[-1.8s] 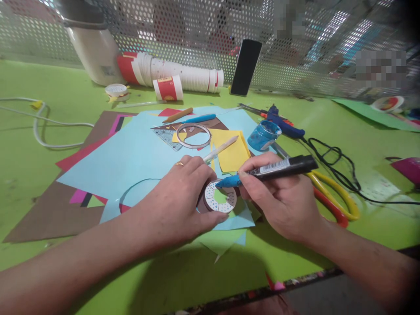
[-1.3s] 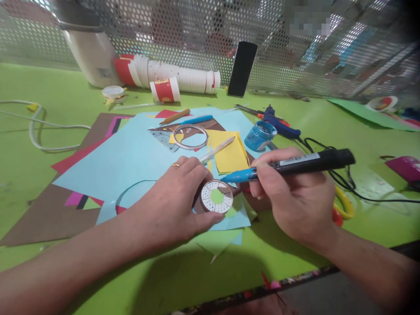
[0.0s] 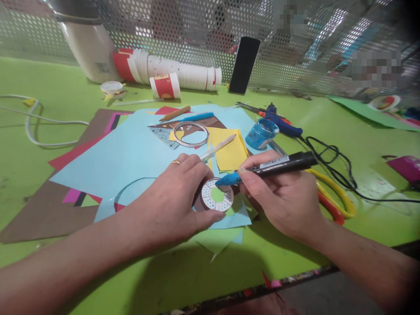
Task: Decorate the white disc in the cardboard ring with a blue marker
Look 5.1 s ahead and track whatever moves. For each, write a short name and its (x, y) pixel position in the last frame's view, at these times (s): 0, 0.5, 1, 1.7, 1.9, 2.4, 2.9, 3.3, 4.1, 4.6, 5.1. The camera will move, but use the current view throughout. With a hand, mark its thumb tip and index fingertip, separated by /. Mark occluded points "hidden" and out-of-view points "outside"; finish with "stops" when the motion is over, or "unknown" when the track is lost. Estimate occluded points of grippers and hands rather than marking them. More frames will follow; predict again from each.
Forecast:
black marker with blue tip: (266, 171) (293, 165) (287, 167) (270, 172) (268, 172) (266, 173) (263, 171) (283, 166) (268, 171) (268, 174) (295, 166)
right hand: (238, 175)/(242, 176) (254, 166)/(259, 170) (255, 165)/(258, 173) (243, 176)/(242, 176) (240, 176)/(240, 175) (239, 178)/(240, 176) (236, 176)/(241, 178) (249, 170)/(251, 173) (240, 173)/(242, 176) (238, 175)/(245, 181) (255, 165)/(259, 173)

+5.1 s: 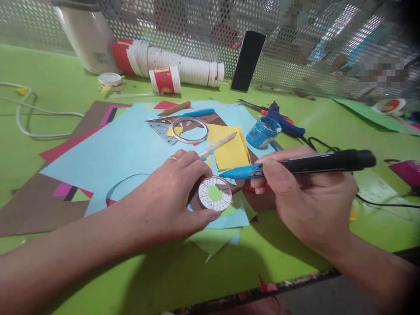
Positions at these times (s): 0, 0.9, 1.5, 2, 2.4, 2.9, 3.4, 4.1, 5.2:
black marker with blue tip: (297, 165) (309, 160) (300, 162) (290, 169) (284, 173) (269, 176) (266, 176) (265, 182) (281, 179)
left hand: (214, 203)/(211, 189) (217, 210)/(214, 179) (221, 215)/(209, 187) (212, 208)/(221, 186) (212, 205)/(215, 187) stops
right hand: (254, 163)/(259, 172) (271, 156)/(266, 154) (264, 161)/(259, 160) (254, 170)/(250, 165) (253, 172)/(248, 172) (239, 177)/(236, 176) (236, 177)/(234, 177) (232, 182)/(234, 184) (247, 179)/(247, 177)

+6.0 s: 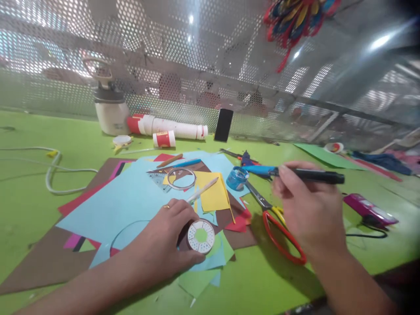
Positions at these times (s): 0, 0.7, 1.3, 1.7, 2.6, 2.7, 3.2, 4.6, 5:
black marker with blue tip: (295, 174) (250, 163) (282, 166) (242, 199) (235, 218) (234, 218) (233, 217) (238, 221) (234, 224)
right hand: (277, 170)/(281, 168) (241, 162)/(241, 163) (288, 149)/(275, 165) (231, 188)/(238, 198) (218, 219)/(215, 221) (218, 219)/(214, 219) (217, 218)/(213, 219) (219, 220)/(218, 221) (215, 225)/(215, 225)

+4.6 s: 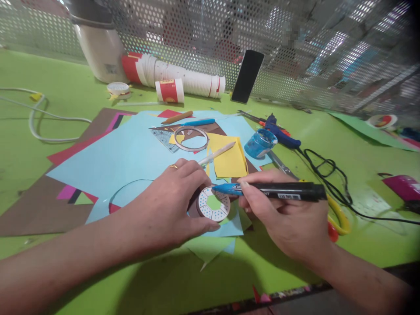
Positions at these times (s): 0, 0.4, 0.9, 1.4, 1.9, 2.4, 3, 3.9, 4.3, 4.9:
black marker with blue tip: (269, 190) (263, 193) (259, 194) (258, 196) (290, 194) (265, 190) (262, 191) (282, 193) (271, 194) (265, 195)
right hand: (240, 186)/(240, 187) (234, 191)/(235, 192) (231, 196)/(231, 193) (230, 194)/(231, 197) (248, 188)/(249, 188) (237, 190)/(238, 189) (235, 191)/(236, 189) (245, 188)/(247, 188) (240, 191)/(243, 193) (236, 191)/(237, 195)

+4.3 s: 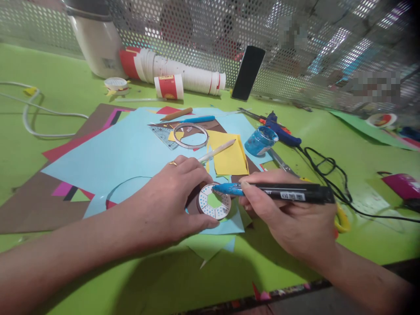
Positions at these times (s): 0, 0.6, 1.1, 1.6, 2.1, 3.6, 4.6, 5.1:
black marker with blue tip: (272, 192) (266, 192) (266, 192) (266, 192) (265, 192) (266, 196) (262, 195) (269, 192)
right hand: (241, 188)/(243, 190) (237, 188)/(238, 192) (237, 190)/(240, 192) (233, 188)/(237, 196) (234, 188)/(240, 196) (236, 195)/(233, 189) (230, 192)/(231, 193) (236, 190)/(237, 188)

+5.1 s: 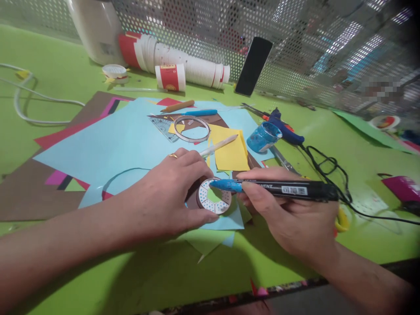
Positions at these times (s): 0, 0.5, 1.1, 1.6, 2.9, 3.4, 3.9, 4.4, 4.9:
black marker with blue tip: (273, 188) (271, 191) (265, 189) (282, 184) (270, 193) (267, 204) (305, 190) (273, 184) (272, 185)
right hand: (238, 186)/(239, 183) (237, 190)/(237, 185) (232, 187)/(235, 189) (242, 180)/(244, 179) (235, 189)/(235, 187) (234, 204)/(232, 196) (254, 181)/(255, 178) (240, 181)/(243, 183) (238, 180)/(240, 183)

